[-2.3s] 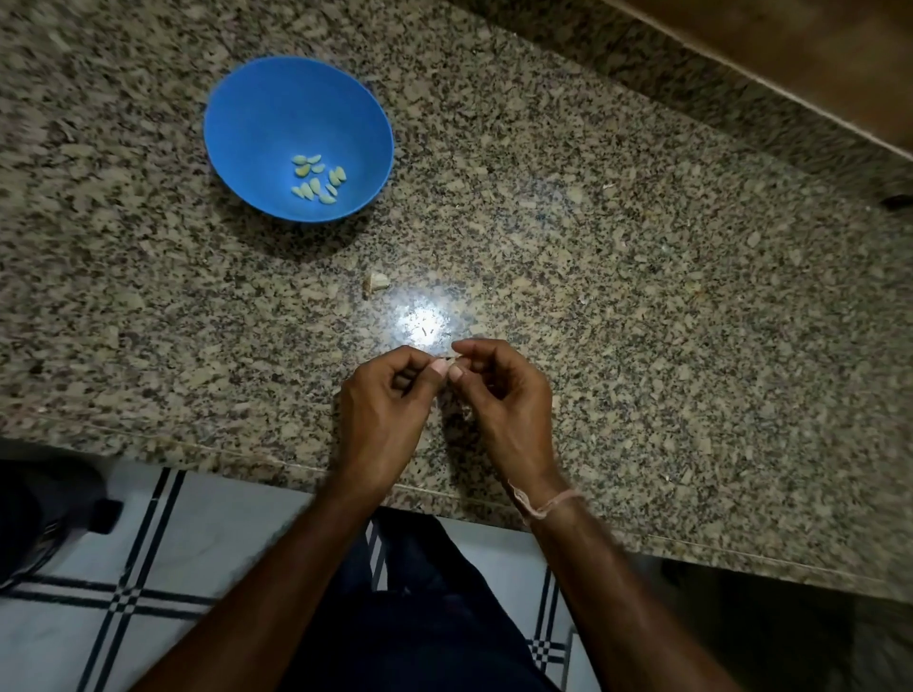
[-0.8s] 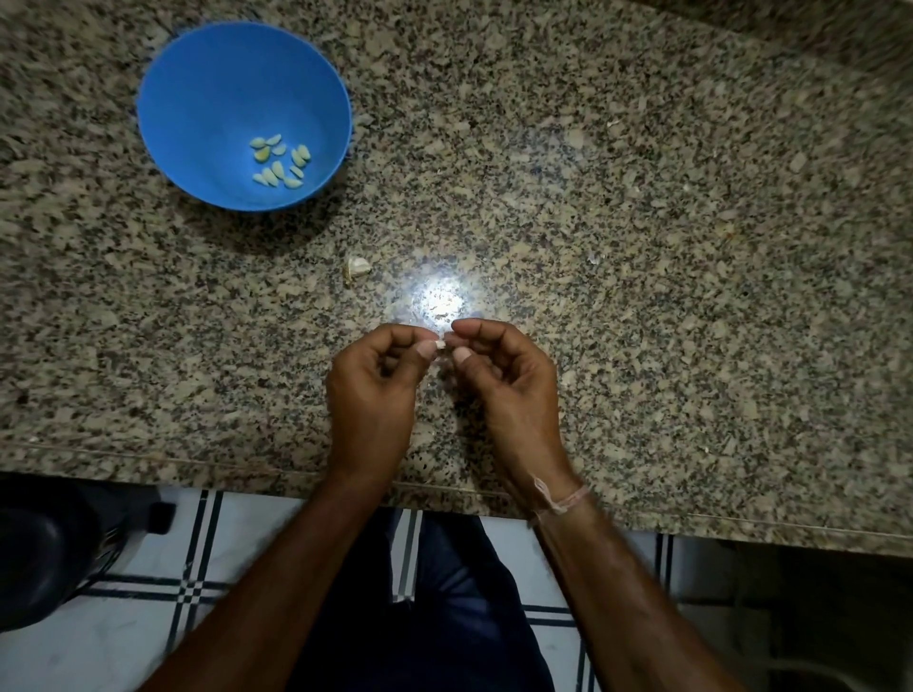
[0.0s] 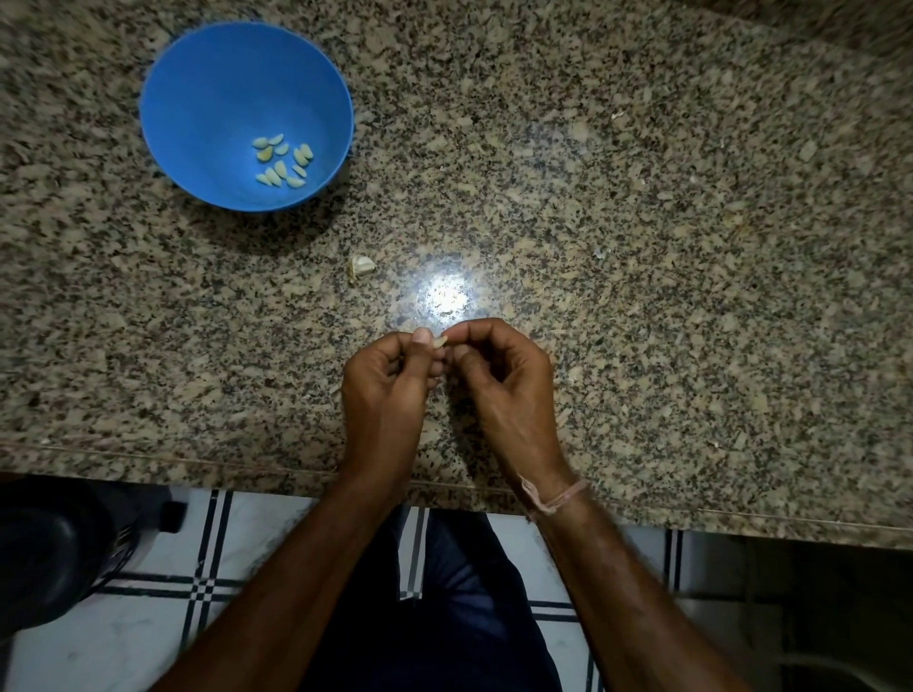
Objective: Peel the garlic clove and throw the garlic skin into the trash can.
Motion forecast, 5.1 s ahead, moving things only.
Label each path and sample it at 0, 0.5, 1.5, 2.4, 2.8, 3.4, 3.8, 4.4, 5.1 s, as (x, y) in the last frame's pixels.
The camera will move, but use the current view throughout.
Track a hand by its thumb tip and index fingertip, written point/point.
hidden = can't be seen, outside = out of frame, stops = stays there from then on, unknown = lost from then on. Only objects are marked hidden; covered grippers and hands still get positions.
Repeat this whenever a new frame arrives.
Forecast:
small garlic clove: (439, 341) (449, 340) (459, 340) (458, 336) (458, 332) (458, 339) (472, 344) (494, 347) (449, 347)
left hand: (421, 331)/(445, 358) (420, 336)/(439, 340) (439, 349)/(446, 327) (450, 337)/(453, 328) (450, 329)/(454, 328) (450, 336)/(460, 334) (451, 339)/(460, 346) (454, 342)/(443, 356) (437, 345)/(440, 319)
right hand: (460, 348)/(451, 337) (463, 337)/(454, 342) (468, 337)/(464, 338) (470, 343)/(463, 337) (466, 344)/(464, 328) (469, 347)/(469, 329) (477, 352)/(478, 339) (504, 344)/(503, 346) (463, 350)/(460, 348)

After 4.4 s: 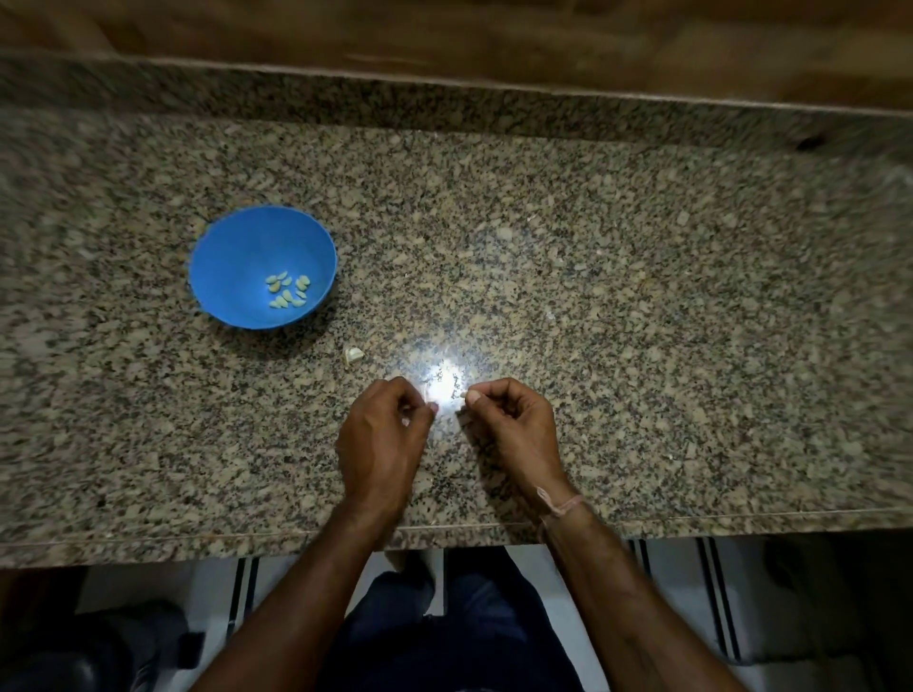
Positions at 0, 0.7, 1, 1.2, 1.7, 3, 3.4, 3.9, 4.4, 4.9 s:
small garlic clove: (462, 398) (424, 402) (429, 396) (439, 394) (424, 386) hidden hidden hidden hidden hidden
papery garlic skin bits: hidden hidden hidden hidden hidden (427, 407) (426, 409) (399, 439) (396, 439) (338, 463)
left hand: (430, 399)/(422, 410) (414, 402)/(414, 381) (403, 398)/(403, 399) (414, 392)/(409, 402) (407, 397)/(413, 369) (416, 409)/(425, 414) (420, 405)/(425, 414) (395, 435)/(398, 441) (395, 433)/(395, 440) (339, 470)/(337, 475)
right hand: (469, 394)/(469, 397) (435, 401)/(434, 402) (436, 393)/(436, 399) (443, 393)/(443, 398) (433, 389)/(434, 394) (538, 356)/(555, 314) (480, 386)/(476, 343) (430, 420)/(426, 353) (410, 394)/(408, 397) (379, 445)/(377, 462)

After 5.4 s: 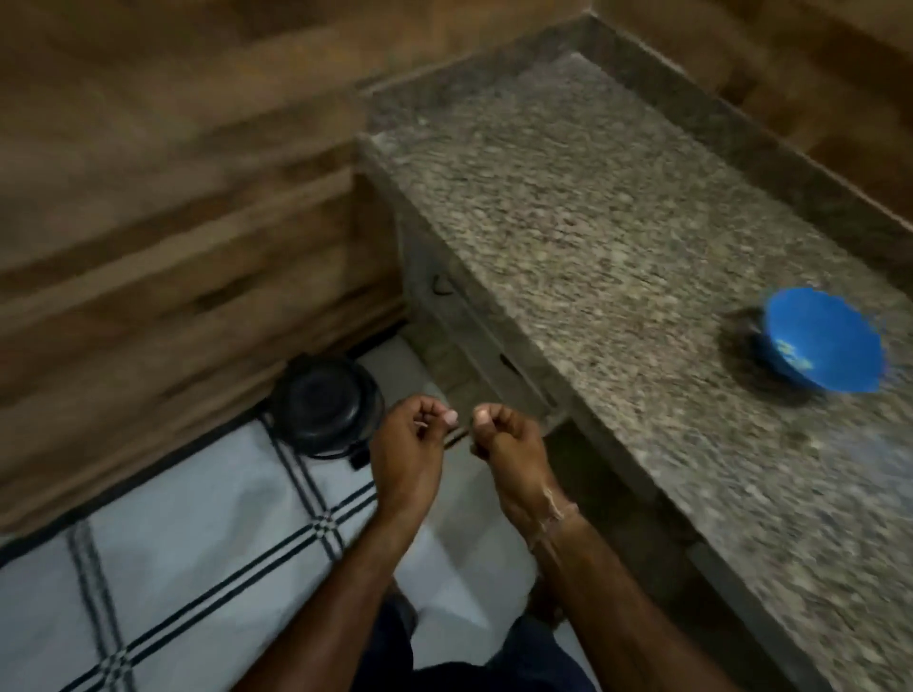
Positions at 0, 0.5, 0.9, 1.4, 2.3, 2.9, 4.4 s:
papery garlic skin bits: (451, 415) (221, 406) hidden hidden hidden hidden hidden
left hand: (449, 413)/(449, 419) (221, 402)/(222, 407) (267, 408)/(268, 411) (307, 426)/(306, 418) (311, 396)/(316, 395) (306, 369)/(302, 359) (748, 482)/(762, 483)
right hand: (477, 415)/(469, 428) (289, 386)/(281, 389) (312, 403)/(303, 399) (333, 417)/(328, 416) (317, 404)/(307, 409) (316, 376)/(316, 374) (795, 503)/(838, 474)

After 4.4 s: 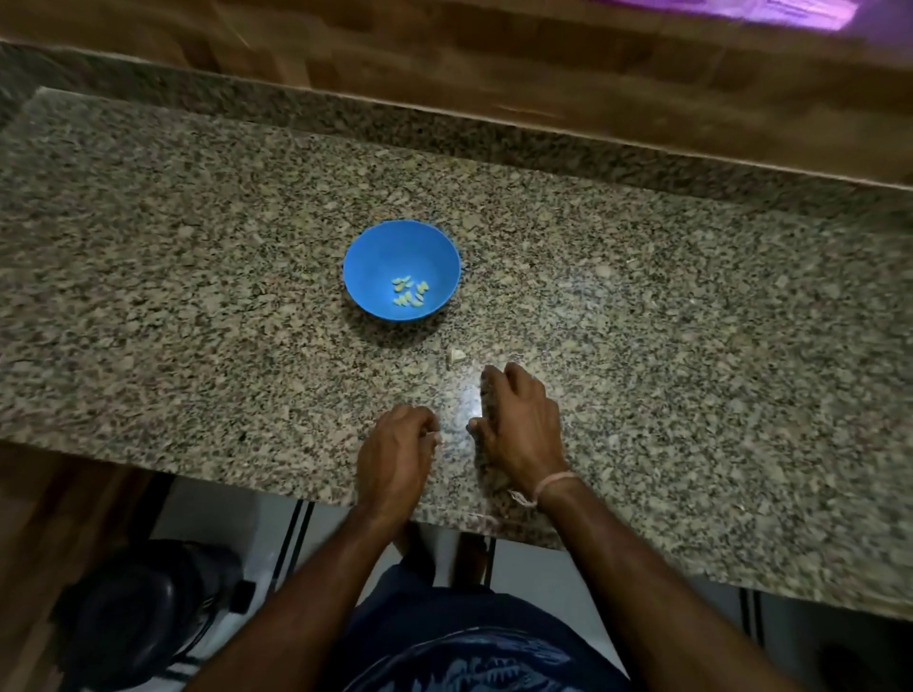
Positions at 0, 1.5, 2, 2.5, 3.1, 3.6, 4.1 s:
garlic bulb remnant with root stem: (456, 355) (486, 364) (505, 370) (512, 376) (511, 387) (512, 405) (505, 409)
left hand: (431, 436)/(435, 432) (478, 373)/(482, 356) (503, 371)/(501, 359) (504, 378)/(509, 365) (502, 390)/(508, 372) (509, 403)/(512, 391) (497, 412)/(502, 400)
right hand: (473, 422)/(490, 370) (493, 370)/(492, 358) (512, 371)/(509, 368) (518, 378)/(519, 377) (515, 396)/(515, 381) (511, 408)/(516, 404) (509, 412)/(513, 411)

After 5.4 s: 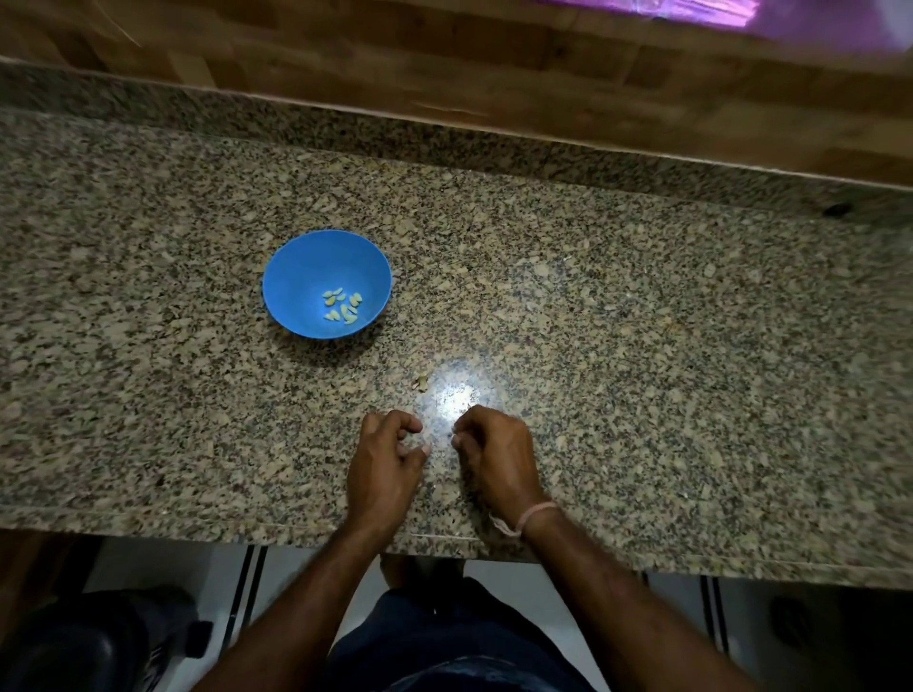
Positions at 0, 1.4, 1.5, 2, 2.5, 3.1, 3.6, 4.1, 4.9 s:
small garlic clove: hidden (446, 427) (449, 427) (442, 424) (441, 419) (439, 424) (442, 423) (432, 430) (428, 422)
left hand: (426, 447)/(420, 433) (438, 419)/(436, 430) (434, 414)/(431, 426) (435, 416)/(431, 435) (435, 412)/(434, 435) (435, 418)/(434, 440) (430, 418)/(432, 438) (422, 418)/(423, 437) (411, 410)/(411, 426)
right hand: (465, 436)/(458, 437) (451, 424)/(454, 436) (455, 420)/(453, 437) (452, 420)/(448, 421) (441, 418)/(443, 434) (444, 424)/(456, 444) (447, 419)/(446, 441) (431, 428)/(441, 440) (435, 415)/(436, 442)

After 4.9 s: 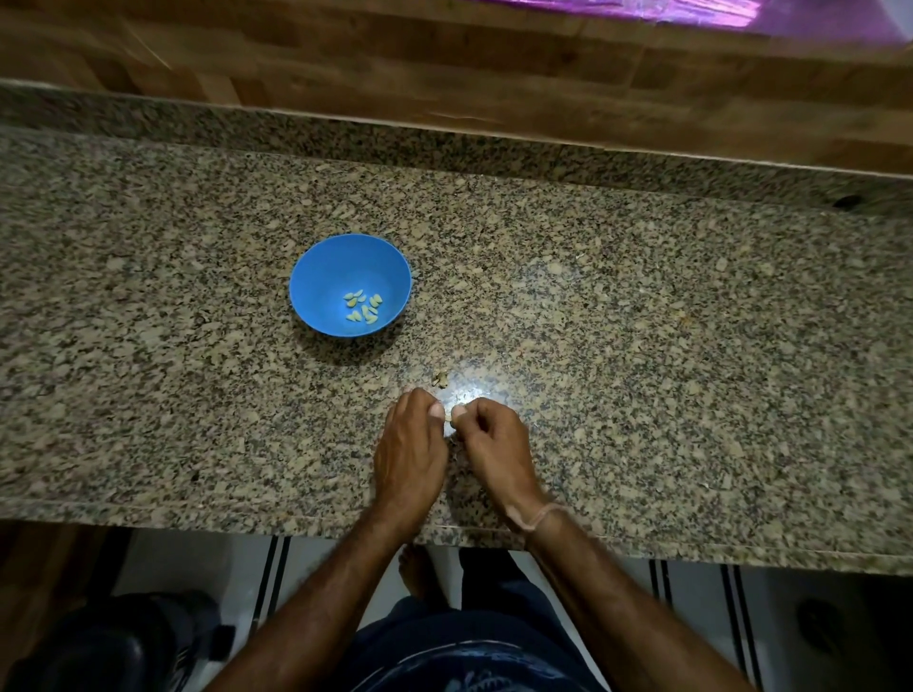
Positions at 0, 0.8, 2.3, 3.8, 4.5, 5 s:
small garlic clove: (451, 414) (463, 413) (468, 416) (482, 416) stops
left hand: (434, 403)/(434, 419) (450, 403)/(450, 418) (459, 403)/(461, 432) (478, 411)/(477, 414) (477, 411)/(477, 406) (464, 405)/(461, 429)
right hand: (457, 408)/(459, 432) (473, 409)/(472, 430) (479, 414)/(472, 415) (486, 408)/(484, 422) (485, 404)/(487, 427) (485, 406)/(482, 415)

